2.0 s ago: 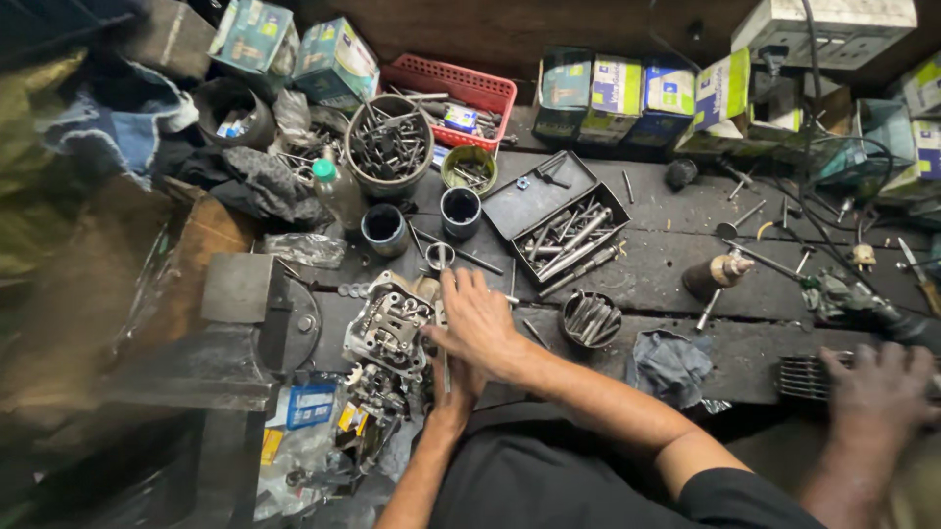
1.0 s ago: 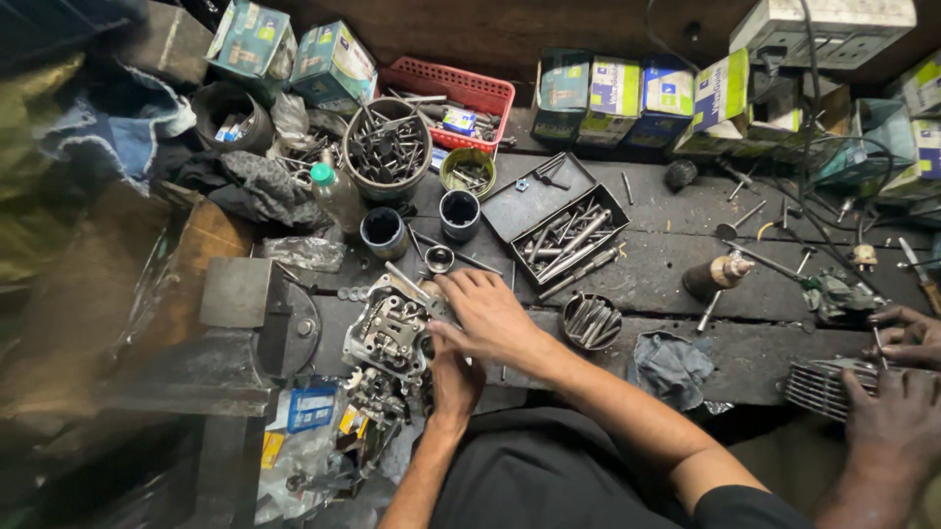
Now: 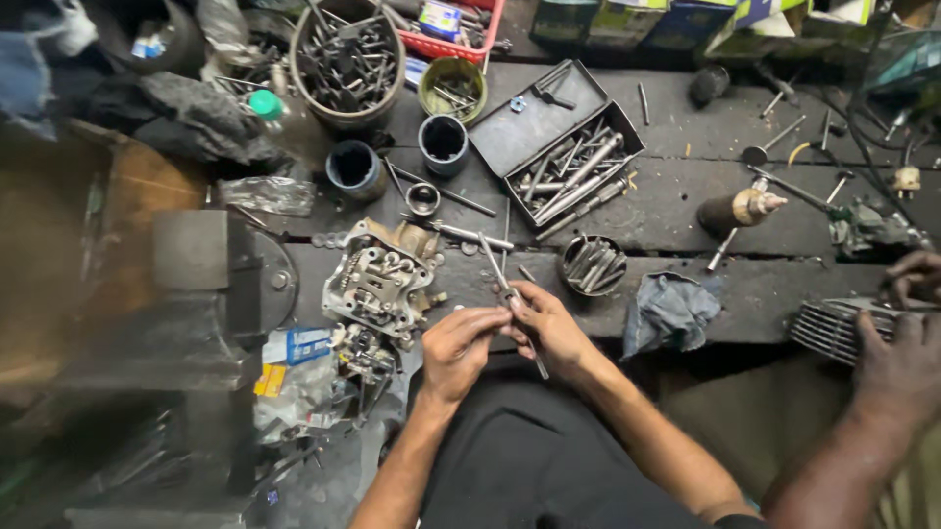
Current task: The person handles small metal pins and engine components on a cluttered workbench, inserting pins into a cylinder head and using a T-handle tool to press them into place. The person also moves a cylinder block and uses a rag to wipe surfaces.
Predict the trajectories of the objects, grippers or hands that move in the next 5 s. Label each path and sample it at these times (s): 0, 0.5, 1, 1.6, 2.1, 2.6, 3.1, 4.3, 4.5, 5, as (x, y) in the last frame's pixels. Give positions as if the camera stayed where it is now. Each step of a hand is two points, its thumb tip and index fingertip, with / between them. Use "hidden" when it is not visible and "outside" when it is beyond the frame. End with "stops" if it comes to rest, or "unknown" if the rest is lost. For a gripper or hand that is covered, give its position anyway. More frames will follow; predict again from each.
steel T-handle tap wrench: (510, 298) (598, 280) (607, 276) (591, 276) (580, 269) (567, 257) (534, 258) (502, 292) (493, 295) (489, 283)
short steel threading tap: (529, 276) (529, 276) (529, 276) hidden hidden (531, 280) (520, 268) (503, 292) (494, 295) (488, 283)
short steel pin-like tap: hidden (491, 315) hidden hidden hidden hidden hidden (476, 294) stops
left hand: (497, 324)/(503, 311) (508, 316)/(499, 309) (511, 284)/(504, 269) (524, 303)/(539, 285) (526, 295)/(539, 277) (525, 282)/(518, 266) (521, 276)/(512, 258) (437, 244)/(447, 229) (436, 245)/(444, 240) (416, 256)/(421, 240)
right hand: (514, 302)/(502, 289) (590, 278)/(584, 265) (600, 282)/(597, 262) (587, 284)/(581, 262) (586, 293)/(579, 249) (568, 280)/(561, 249) (540, 283)/(534, 249) (519, 310)/(501, 276) (513, 315)/(496, 285) (505, 305)/(492, 273)

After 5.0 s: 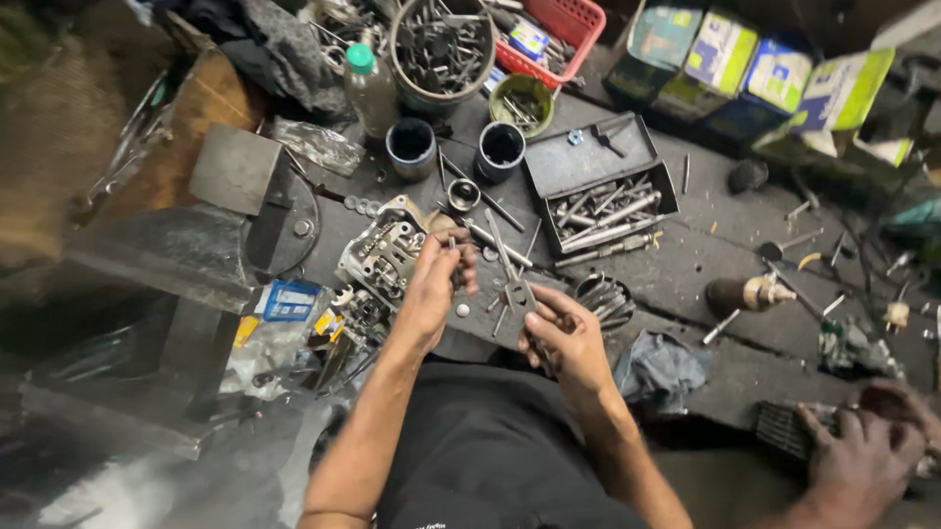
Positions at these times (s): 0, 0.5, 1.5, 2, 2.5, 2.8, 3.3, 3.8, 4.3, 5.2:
steel T-handle tap wrench: (518, 295) (522, 295) (512, 298) (515, 347) (526, 338) (523, 340) (540, 371) (516, 301) (467, 265) (463, 268)
short steel threading tap: (518, 295) (519, 301) (511, 295) (498, 328) hidden hidden hidden hidden hidden hidden
left hand: (460, 250)/(468, 237) (500, 315)/(503, 309) (502, 296)/(528, 291) (510, 321)/(519, 341) (513, 326)/(525, 343) (506, 331)/(533, 331) (520, 361)/(550, 374) (513, 319)/(517, 288) (450, 280)/(468, 233) (438, 282)/(472, 241)
right hand: (529, 320)/(521, 287) (530, 318)/(529, 286) (523, 319)/(544, 289) (579, 282)/(551, 259) (584, 290)/(571, 288) (574, 291)/(566, 292) (607, 321)/(582, 323) (578, 283)/(565, 266) (546, 258)/(542, 247) (507, 277)/(501, 267)

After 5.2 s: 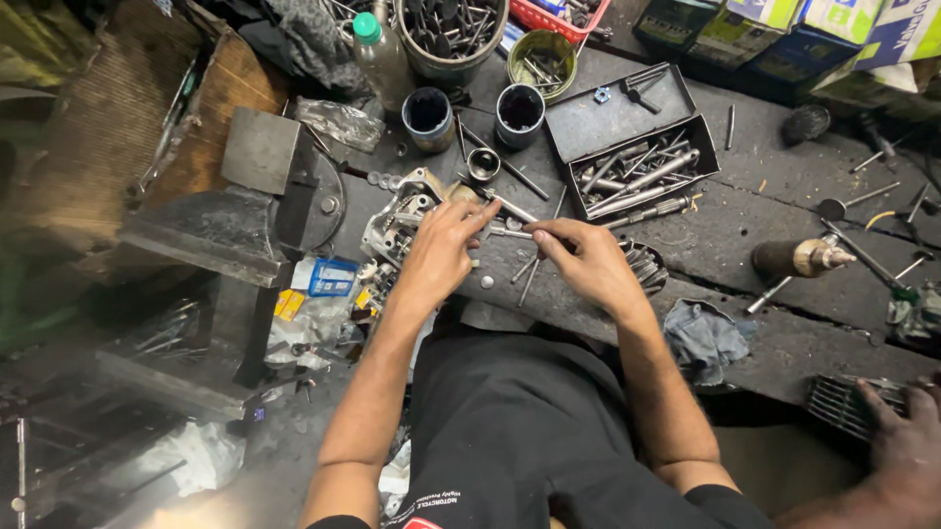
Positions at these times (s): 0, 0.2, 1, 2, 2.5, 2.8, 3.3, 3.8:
left hand: (466, 246)/(499, 202) (467, 254)/(506, 213) (498, 235)/(479, 201) (494, 240)/(509, 217) (495, 240)/(488, 190) (488, 228)/(472, 179) (501, 238)/(481, 169) (530, 182)/(508, 201)
right hand: (537, 239)/(531, 229) (521, 254)/(522, 252) (485, 290)/(482, 289) (507, 256)/(514, 246) (526, 250)/(512, 228) (495, 244)/(470, 213) (503, 235)/(500, 241) (515, 250)/(516, 254)

